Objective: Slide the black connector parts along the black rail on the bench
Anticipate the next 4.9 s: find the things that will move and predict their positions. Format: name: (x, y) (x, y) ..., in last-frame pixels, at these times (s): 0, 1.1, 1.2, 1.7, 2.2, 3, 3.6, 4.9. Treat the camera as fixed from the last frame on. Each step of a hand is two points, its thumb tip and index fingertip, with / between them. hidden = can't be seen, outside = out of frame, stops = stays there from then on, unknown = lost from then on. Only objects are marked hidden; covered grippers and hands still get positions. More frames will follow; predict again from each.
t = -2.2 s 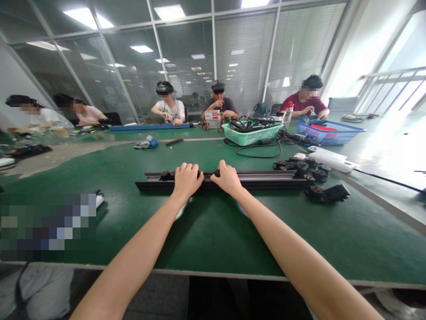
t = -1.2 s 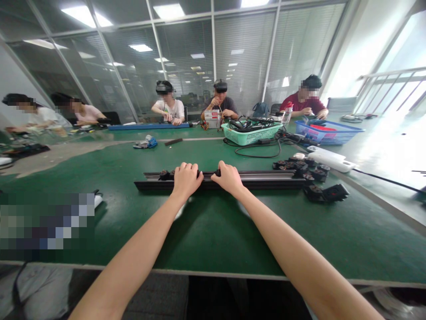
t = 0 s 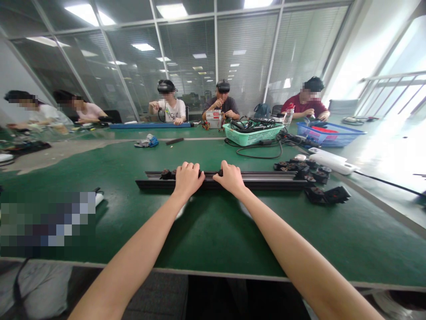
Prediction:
small black connector part: (220, 172) (225, 172) (224, 172) (224, 173) (225, 172) (227, 173) stops

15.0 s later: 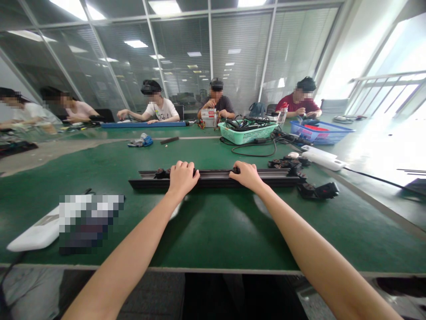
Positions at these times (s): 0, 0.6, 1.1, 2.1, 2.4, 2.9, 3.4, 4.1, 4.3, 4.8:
right hand: (231, 172)/(234, 172) (232, 173)/(235, 172) (233, 173)/(236, 171) (235, 172)/(238, 171) (234, 172)/(238, 171) (235, 172)/(238, 171) (237, 172)/(240, 171) stops

